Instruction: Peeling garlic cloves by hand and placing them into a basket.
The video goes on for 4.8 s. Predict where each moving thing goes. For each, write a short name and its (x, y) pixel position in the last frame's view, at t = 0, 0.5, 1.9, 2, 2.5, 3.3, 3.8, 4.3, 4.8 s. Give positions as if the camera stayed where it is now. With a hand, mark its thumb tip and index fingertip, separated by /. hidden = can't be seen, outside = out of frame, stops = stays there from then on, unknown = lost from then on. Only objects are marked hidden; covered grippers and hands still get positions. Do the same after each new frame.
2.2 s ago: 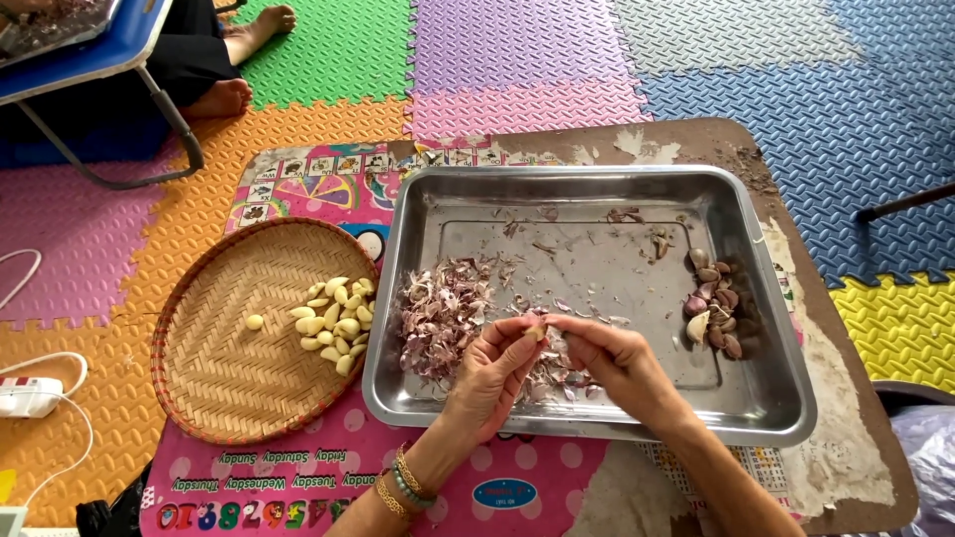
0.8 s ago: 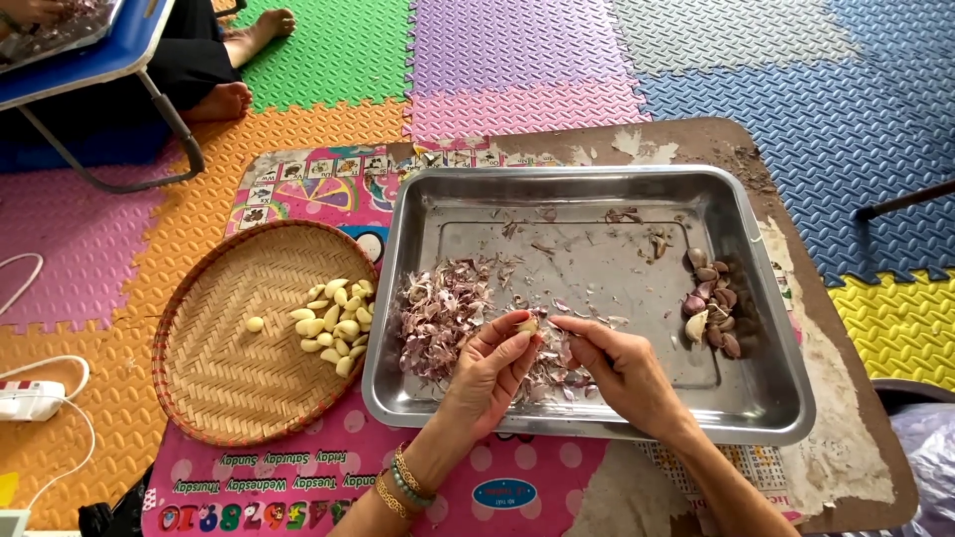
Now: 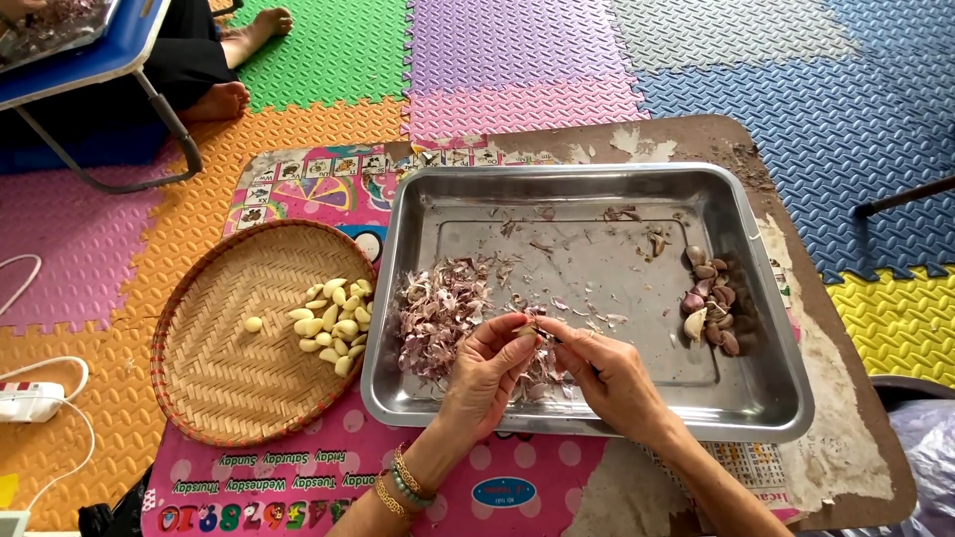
small black-handled knife: (551, 339) (552, 339) hidden hidden hidden (589, 321) (545, 346) stops
left hand: (528, 340)/(524, 318) (538, 344)/(528, 324) (543, 355)/(534, 329) (542, 353)/(534, 324) (536, 340)/(533, 325) (502, 324)/(507, 310) (510, 331)/(514, 318) stops
right hand: (559, 350)/(538, 318) (563, 352)/(540, 322) (579, 347)/(553, 329) (576, 346)/(551, 328) (572, 350)/(547, 333) (595, 334)/(580, 315) (566, 362)/(548, 319) stops

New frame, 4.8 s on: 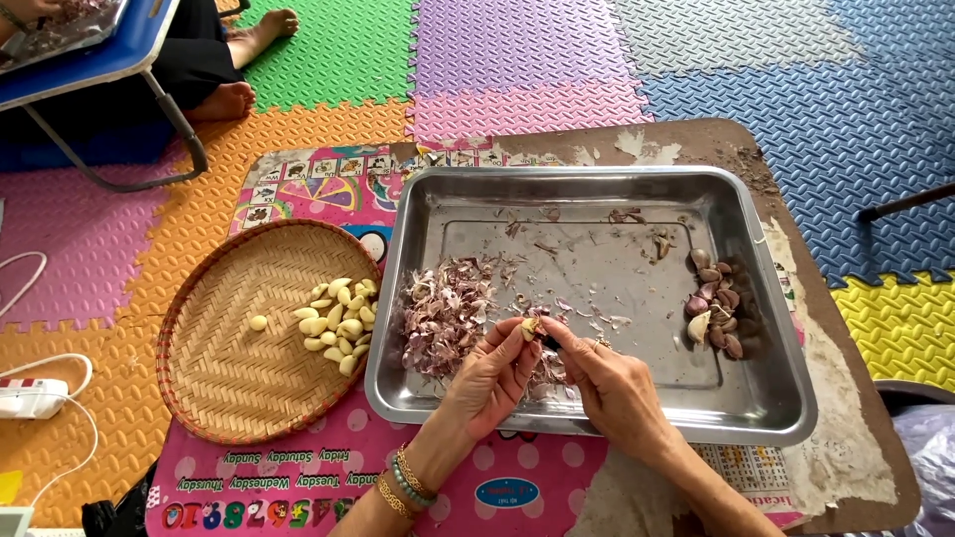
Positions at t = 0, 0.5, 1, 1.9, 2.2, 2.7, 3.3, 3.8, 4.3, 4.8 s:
left hand: (517, 336)/(518, 325) (519, 339)/(519, 328) (519, 341)/(517, 330) (527, 333)/(540, 319) (525, 336)/(540, 322) (526, 332)/(533, 313) (525, 332)/(526, 320) (528, 336)/(528, 324) stops

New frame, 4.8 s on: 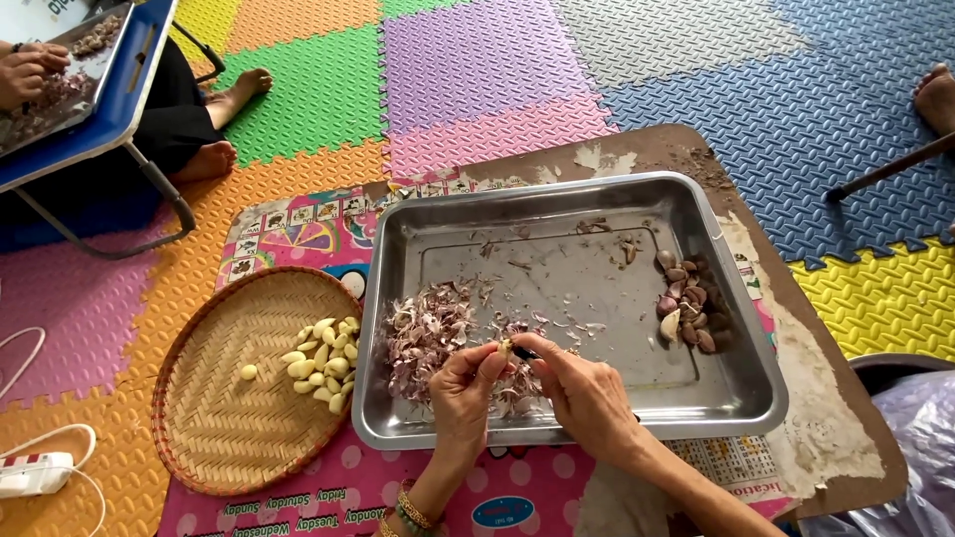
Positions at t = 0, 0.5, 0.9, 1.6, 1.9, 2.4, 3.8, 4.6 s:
pale yellow garlic clove: (506, 346) (513, 354) (507, 351) (505, 347) (504, 345) (506, 349) (519, 365) (505, 350)
small black-handled knife: (524, 352) (538, 341) (543, 339) (528, 358) (526, 359) (527, 359) (541, 338) (532, 362)
right hand: (539, 366)/(521, 334) (549, 354)/(535, 325) (560, 354)/(541, 324) (546, 374)/(525, 340) (546, 375)/(524, 340) (547, 374)/(524, 339) (568, 362)/(534, 325) (548, 376)/(528, 344)

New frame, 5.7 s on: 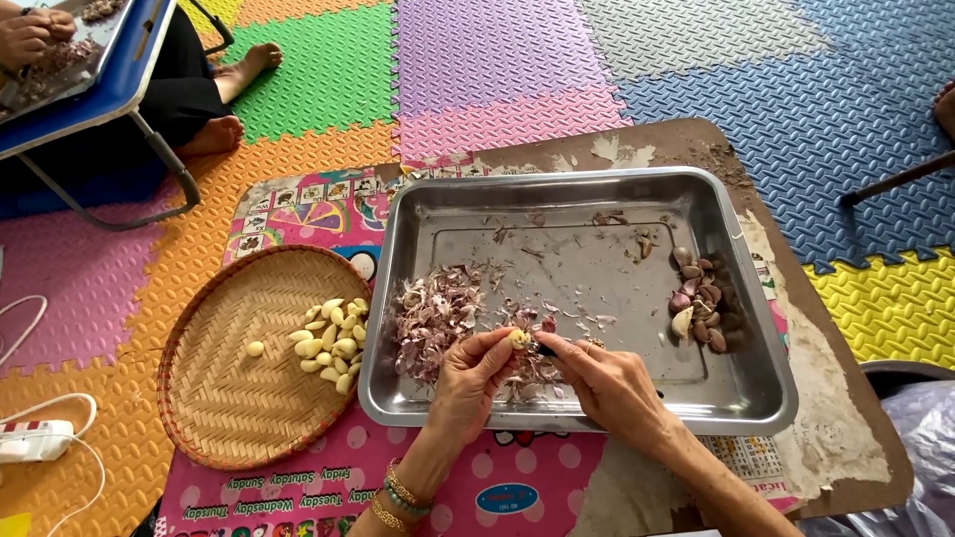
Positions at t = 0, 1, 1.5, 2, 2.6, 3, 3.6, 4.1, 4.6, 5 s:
pale yellow garlic clove: (518, 339) (519, 339) (519, 340) (518, 340) (521, 340) (519, 341) (420, 317) hidden hidden hidden
small black-handled knife: (546, 351) (546, 350) (544, 349) (543, 342) (551, 346) (556, 338) (575, 335) (574, 349) (570, 352) (583, 355)
left hand: (508, 349)/(511, 332) (508, 349)/(513, 334) (507, 349)/(512, 334) (507, 351)/(512, 334) (509, 348)/(514, 334) (507, 347)/(515, 333) (422, 335)/(420, 316) (411, 312)/(413, 285) (390, 324)/(386, 297) (355, 375)/(339, 328)
right hand: (564, 363)/(543, 332) (564, 361)/(544, 331) (566, 357)/(545, 329) (566, 350)/(548, 323) (566, 359)/(544, 331) (571, 350)/(548, 325) (601, 353)/(577, 319) (604, 363)/(579, 342) (600, 374)/(572, 342) (601, 375)/(579, 341)

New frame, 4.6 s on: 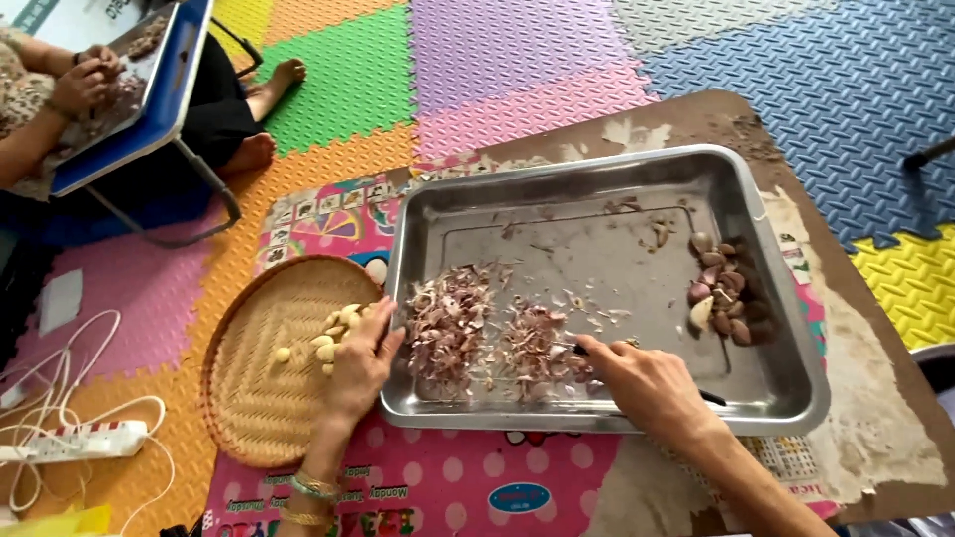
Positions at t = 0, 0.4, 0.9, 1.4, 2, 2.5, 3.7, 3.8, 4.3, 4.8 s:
small black-handled knife: (582, 351) (595, 353) (593, 351) (572, 313) (595, 330) (601, 328) (592, 342) (586, 344) (574, 313) (562, 326)
whitish unpeeled garlic clove: (701, 243) (701, 243) (701, 243) (701, 243) (701, 243) hidden (512, 311) (510, 323) (498, 331) (503, 329)
left hand: (400, 330)/(396, 303) (371, 379)/(354, 334) (377, 334)/(382, 308) (380, 337)/(380, 305) (559, 249)/(584, 232) (683, 254)/(716, 240) (507, 295)/(520, 291) (503, 303)/(518, 307) (482, 319)/(496, 310) (495, 333)/(499, 310)
right hand: (615, 372)/(584, 340) (614, 373)/(591, 339) (604, 367)/(593, 336) (605, 327)/(577, 304) (599, 347)/(593, 327) (587, 356)/(593, 362) (597, 356)/(599, 351) (602, 356)/(598, 348) (588, 328)/(573, 291) (570, 342)/(556, 312)

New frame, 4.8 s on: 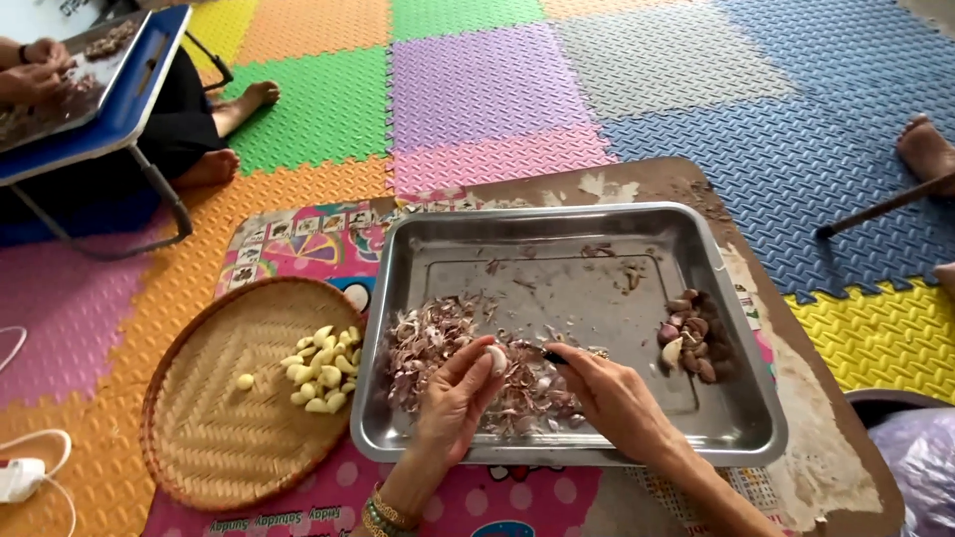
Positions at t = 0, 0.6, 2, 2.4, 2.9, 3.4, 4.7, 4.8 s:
small black-handled knife: (555, 358) (543, 372) (519, 382) (519, 379) (519, 375) stops
right hand: (563, 374)/(549, 344) (547, 388)/(534, 353) (529, 397)/(508, 360) (530, 396)/(511, 361) (534, 390)/(515, 355) (540, 390)/(519, 357) (552, 381)/(518, 354) (548, 381)/(518, 354)

